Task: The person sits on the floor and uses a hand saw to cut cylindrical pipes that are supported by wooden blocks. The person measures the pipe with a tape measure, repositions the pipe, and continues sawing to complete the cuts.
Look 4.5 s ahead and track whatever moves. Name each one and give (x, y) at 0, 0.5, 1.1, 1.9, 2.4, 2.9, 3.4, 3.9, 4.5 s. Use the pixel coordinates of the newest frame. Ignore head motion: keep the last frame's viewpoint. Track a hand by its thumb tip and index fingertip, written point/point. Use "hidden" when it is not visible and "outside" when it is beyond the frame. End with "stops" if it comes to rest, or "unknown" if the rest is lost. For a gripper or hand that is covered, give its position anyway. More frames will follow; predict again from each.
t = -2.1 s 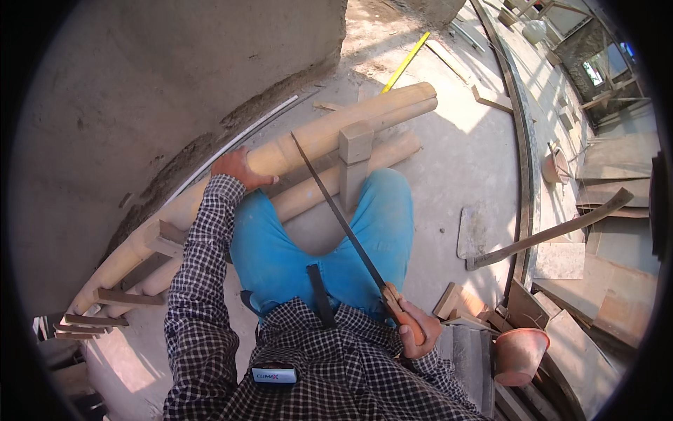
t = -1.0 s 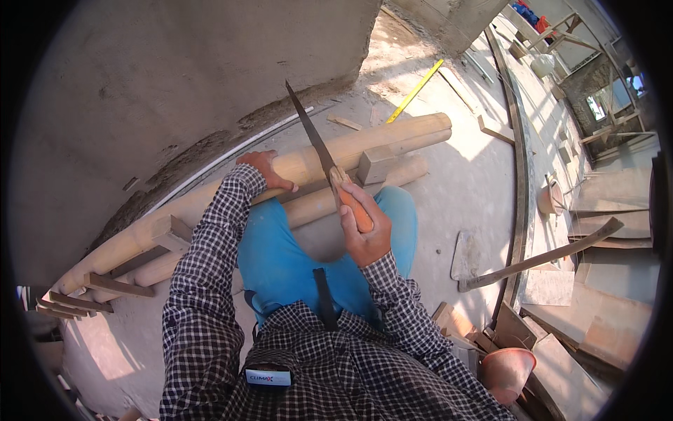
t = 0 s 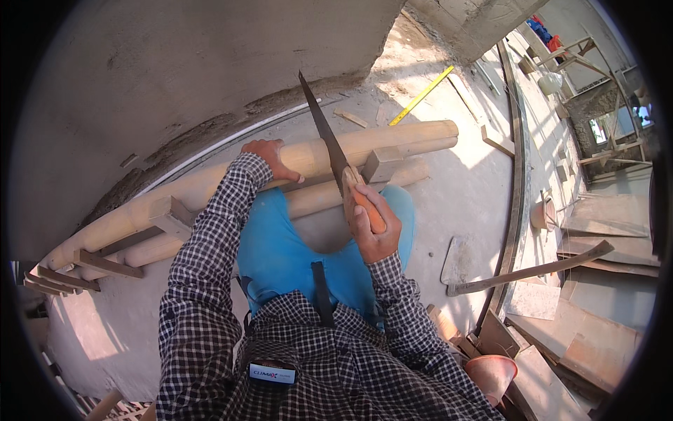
hand saw with orange handle: (338, 160) (344, 171) (369, 227) (335, 149) (340, 168) (336, 165) (336, 163) (336, 162) (394, 278)
right hand: (361, 211)/(364, 192) (365, 218)/(368, 199) (399, 300)/(403, 278) (357, 206)/(361, 186) (363, 219)/(367, 202) (362, 220)/(366, 203) (358, 215)/(361, 197) (359, 215)/(361, 197) (425, 351)/(431, 331)

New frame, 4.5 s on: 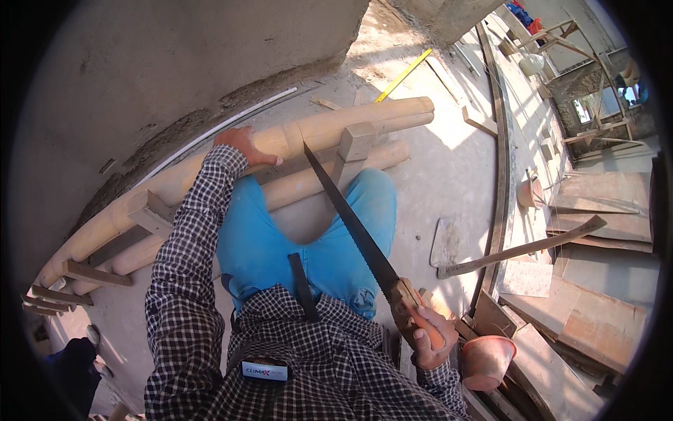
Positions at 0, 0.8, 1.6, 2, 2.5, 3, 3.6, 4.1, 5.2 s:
hand saw with orange handle: (371, 253) (350, 226) (296, 141) (311, 151) (307, 138) (311, 162) (329, 204) (346, 227) (379, 252)
right hand: (412, 327)/(415, 305) (382, 281)/(383, 257) (324, 181)/(326, 166) (337, 211)/(337, 193) (325, 203)/(327, 186) (341, 222)/(340, 202) (365, 264)/(358, 239) (385, 292)/(374, 272) (394, 315)/(392, 289)

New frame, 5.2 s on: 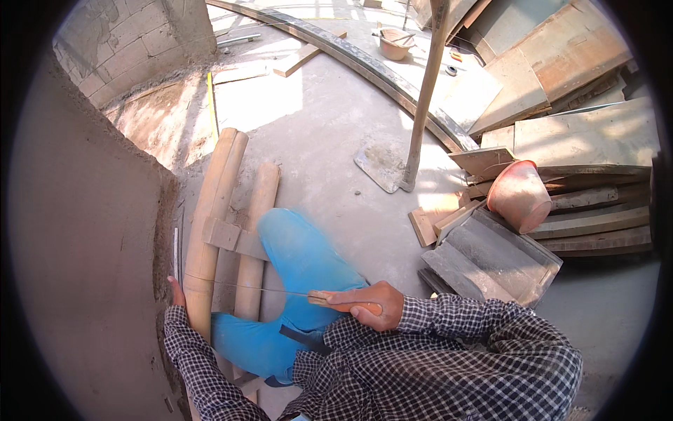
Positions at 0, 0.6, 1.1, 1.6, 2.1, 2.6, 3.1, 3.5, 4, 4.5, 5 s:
hand saw with orange handle: (289, 294) (298, 262) (241, 297) (240, 302) (202, 293) (225, 306) (243, 310) (228, 303) (245, 307) (264, 305) (265, 305)
right hand: (355, 310)/(333, 297) (370, 294)/(341, 280) (303, 319)/(281, 303) (307, 319)/(286, 304) (240, 300)/(228, 292) (276, 317)/(262, 307) (293, 321)/(277, 314) (279, 314)/(266, 307) (291, 320)/(275, 311) (308, 315)/(290, 311) (309, 315)/(296, 316)

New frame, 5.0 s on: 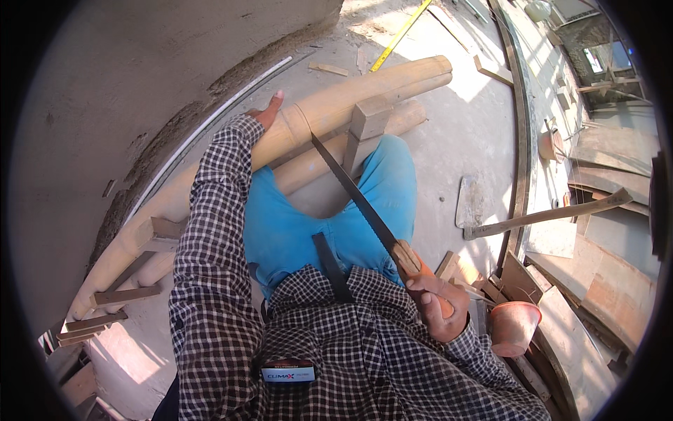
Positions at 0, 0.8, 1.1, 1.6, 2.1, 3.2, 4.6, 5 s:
hand saw with orange handle: (379, 226) (329, 171) (307, 121) (309, 121) (302, 114) (322, 166) (419, 159) (482, 156)
left hand: (282, 92)/(263, 113) (272, 91)/(251, 112) (284, 91)/(260, 111) (288, 90)/(262, 108) (286, 91)/(259, 111) (273, 96)/(249, 117) (260, 167)/(239, 123) (254, 166)/(234, 128)
right hand: (412, 275)/(398, 264) (371, 225)/(359, 214) (331, 173)/(324, 165) (342, 172)/(333, 164) (327, 154)/(320, 145) (369, 215)/(359, 208) (452, 248)/(438, 240) (493, 236)/(482, 226)

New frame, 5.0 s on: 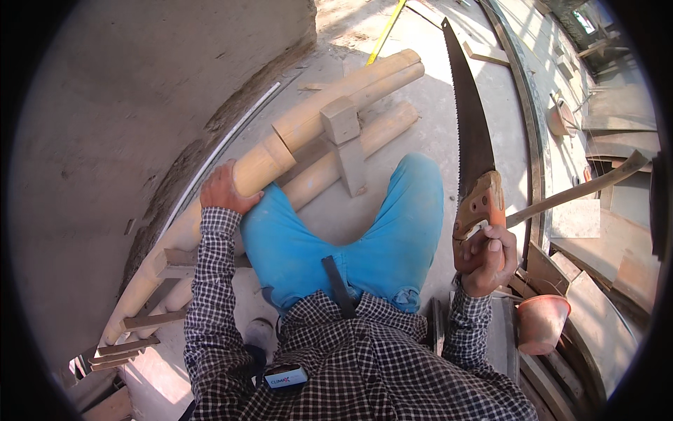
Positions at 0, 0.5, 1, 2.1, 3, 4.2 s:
hand saw with orange handle: (475, 153) (482, 54) outside outside outside outside
bamboo ladder with wooden rungs: (189, 226) (195, 224) (150, 201) (112, 196) (103, 231) (117, 187)
left hand: (256, 194)/(231, 161) (275, 186)/(243, 155) (264, 146)/(218, 132) (254, 141)/(235, 150) (255, 170)/(238, 178) (232, 123)/(217, 137)
right hand: (497, 240)/(485, 229) (527, 74)/(527, 67) outside outside outside outside

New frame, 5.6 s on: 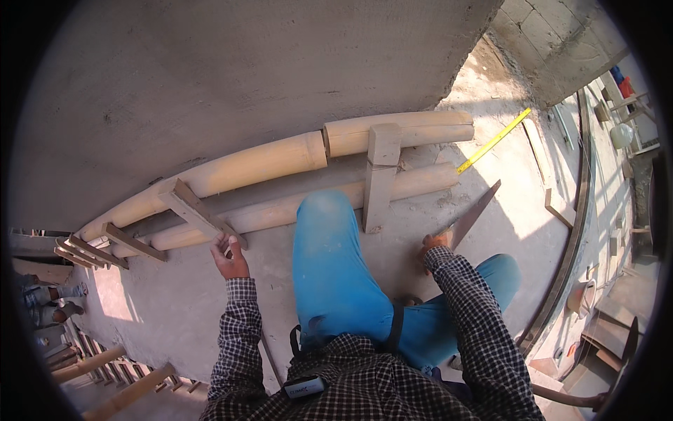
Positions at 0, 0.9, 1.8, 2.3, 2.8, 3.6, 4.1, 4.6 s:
hand saw with orange handle: (463, 223) (463, 222) (463, 222) (463, 222) (461, 229) (486, 241) (517, 184) (513, 212)
bamboo ladder with wooden rungs: (237, 184) (237, 196) (255, 211) (267, 210) (289, 217) (289, 217) (289, 217) (371, 197)
left hand: (232, 236)/(222, 234) (185, 243)/(189, 239) (210, 231)/(217, 250) (218, 232)/(202, 243) (428, 360)/(447, 335) (436, 367)/(455, 344) (432, 350)/(442, 338) (402, 307)/(410, 297)
right hand: (423, 251)/(426, 240) (377, 212)/(387, 201) (376, 199)/(391, 205) (387, 194)/(399, 205) (422, 249)/(434, 243) (447, 259)/(454, 258) (469, 207)/(478, 201) (459, 230)/(469, 225)

